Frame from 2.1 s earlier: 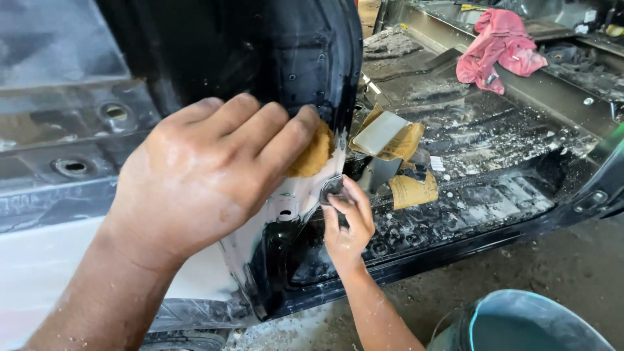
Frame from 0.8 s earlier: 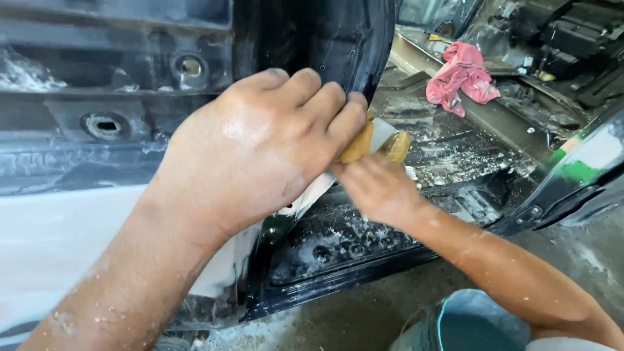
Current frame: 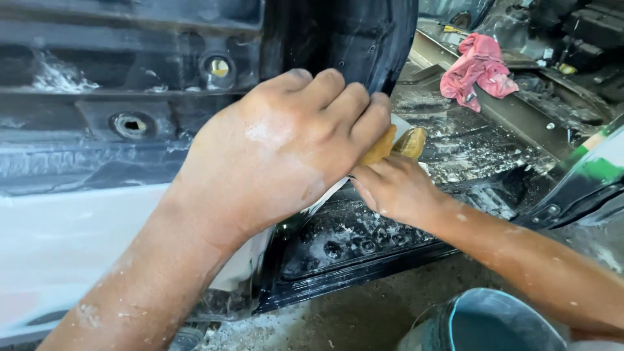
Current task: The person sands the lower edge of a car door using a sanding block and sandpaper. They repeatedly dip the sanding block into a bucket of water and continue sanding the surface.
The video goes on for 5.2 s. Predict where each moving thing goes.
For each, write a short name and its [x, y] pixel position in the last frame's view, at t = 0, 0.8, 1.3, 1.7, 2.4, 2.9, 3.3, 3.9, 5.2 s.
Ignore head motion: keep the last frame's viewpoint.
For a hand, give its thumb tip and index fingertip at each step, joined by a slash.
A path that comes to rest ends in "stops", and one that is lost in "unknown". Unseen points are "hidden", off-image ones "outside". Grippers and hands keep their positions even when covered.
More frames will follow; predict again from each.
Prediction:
yellow sponge: [378, 146] [382, 142] [382, 144] [387, 136] [380, 146] [385, 142] [385, 145] [382, 145] [390, 134]
small folded gray sandpaper: hidden [349, 183] [345, 182] [343, 182] [342, 180] [329, 187] [333, 187] [368, 174] [373, 168]
left hand: [354, 119]/[368, 104] [352, 110]/[369, 101] [354, 121]/[375, 100] [355, 117]/[376, 98] [361, 125]/[374, 102] [366, 109]/[381, 101] [364, 113]/[380, 100] [361, 118]/[379, 98] [376, 115]/[387, 95]
right hand: [359, 177]/[354, 173] [344, 178]/[344, 176] [359, 178]/[349, 172] [344, 179]/[339, 182] [369, 183]/[343, 160] [336, 198]/[327, 169] [348, 192]/[330, 168] [368, 146]/[373, 147] [365, 149]/[367, 164]

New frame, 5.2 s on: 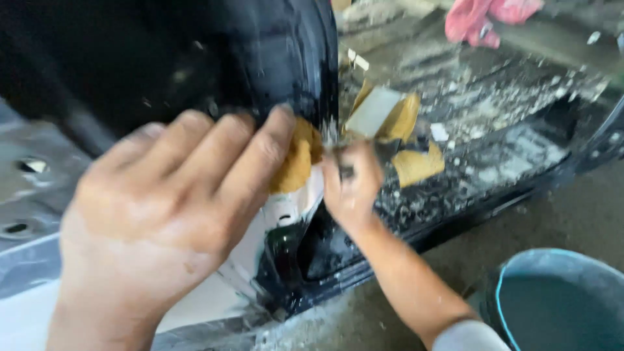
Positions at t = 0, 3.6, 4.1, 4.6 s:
small folded gray sandpaper: [342, 168] [325, 217] [345, 177] [341, 182]
right hand: [329, 150]/[335, 165] [323, 201]/[328, 204] [328, 172]/[336, 173] [324, 171]/[333, 179]

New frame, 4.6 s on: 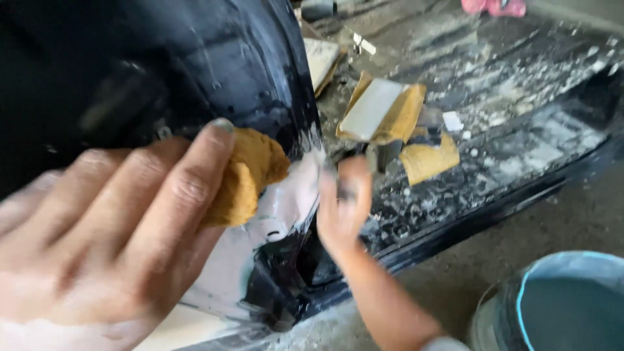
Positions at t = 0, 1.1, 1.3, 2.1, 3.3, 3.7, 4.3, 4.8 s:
yellow sponge: hidden [238, 194] [239, 188] [256, 201] [255, 194] [250, 183] stops
small folded gray sandpaper: [339, 187] [342, 169] [338, 198] [325, 226] [323, 232] [319, 254] [319, 252] [352, 185]
right hand: [320, 176]/[330, 185] [325, 164]/[331, 175] [325, 183]/[328, 188] [309, 225]/[320, 235] [310, 228]/[324, 242] [312, 250]/[326, 260] [315, 237]/[327, 252] [333, 188]/[341, 193]

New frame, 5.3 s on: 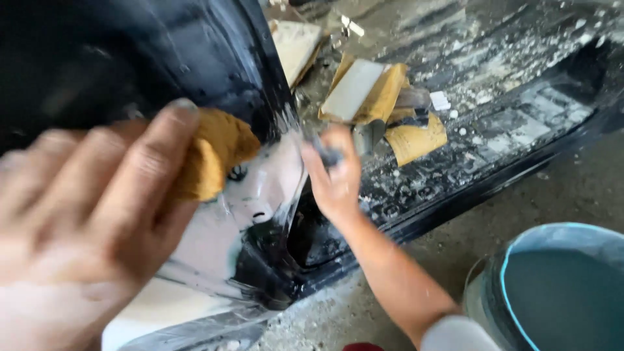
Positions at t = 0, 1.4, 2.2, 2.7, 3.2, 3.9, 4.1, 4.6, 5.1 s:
yellow sponge: [215, 152] [299, 248] [301, 336] outside outside outside outside [248, 349] [244, 350]
small folded gray sandpaper: [326, 153] [370, 277] [329, 319] outside [332, 327] [284, 209] [281, 226] [282, 218] [282, 215]
left hand: [198, 157]/[186, 109] [318, 281]/[321, 267] [319, 334]/[311, 335] outside outside/[299, 346] outside/[261, 325] outside/[260, 325] outside/[256, 325] [257, 350]/[255, 325]
right hand: [305, 145]/[316, 151] [359, 282]/[366, 280] [329, 322]/[335, 319] [339, 345]/[326, 344] [335, 326]/[316, 318] [284, 213]/[286, 196] [289, 234]/[282, 222] [285, 218]/[288, 206] [287, 216]/[288, 202]

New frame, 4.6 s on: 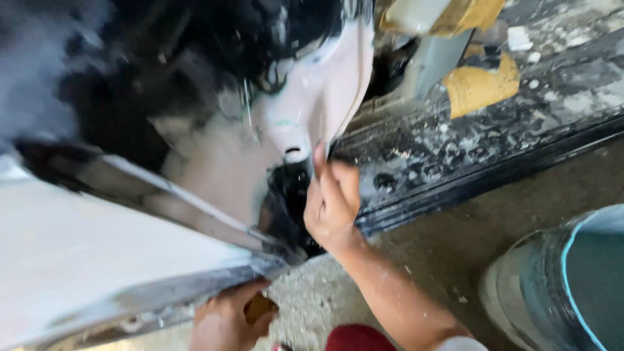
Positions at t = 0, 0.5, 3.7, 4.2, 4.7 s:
dark sandpaper sheet: hidden hidden hidden [465, 36] [541, 16]
right hand: [319, 165]/[327, 148] [323, 162]/[330, 141] [463, 65]/[466, 65] [496, 8]/[490, 15] outside

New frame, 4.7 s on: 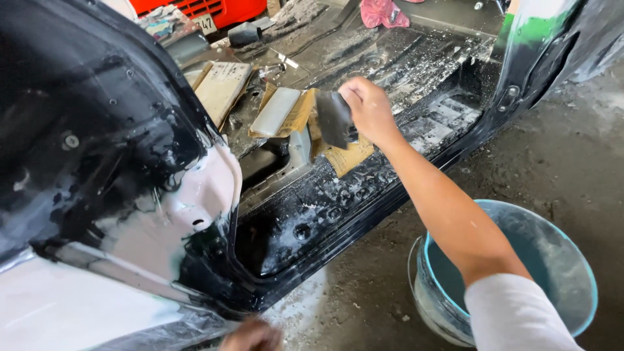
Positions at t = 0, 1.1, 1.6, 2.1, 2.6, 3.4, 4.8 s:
yellow sponge: hidden [301, 285] [250, 349] outside [267, 348] [350, 219] outside
dark sandpaper sheet: [333, 119] [312, 259] [263, 322] [269, 326] [274, 321] hidden [364, 288]
dark sandpaper sheet: hidden hidden [321, 142] [317, 140] [329, 112] [418, 219] [141, 283]
left hand: [282, 336]/[273, 347] [298, 256]/[299, 256] [250, 315]/[250, 324] [259, 319]/[259, 334] [263, 314]/[260, 333] [350, 184]/[366, 196] outside
right hand: [345, 90]/[340, 97] [331, 237]/[329, 243] [330, 149]/[324, 131] [330, 148]/[316, 137] [343, 82]/[334, 80] [429, 187]/[420, 182] [165, 304]/[146, 276]

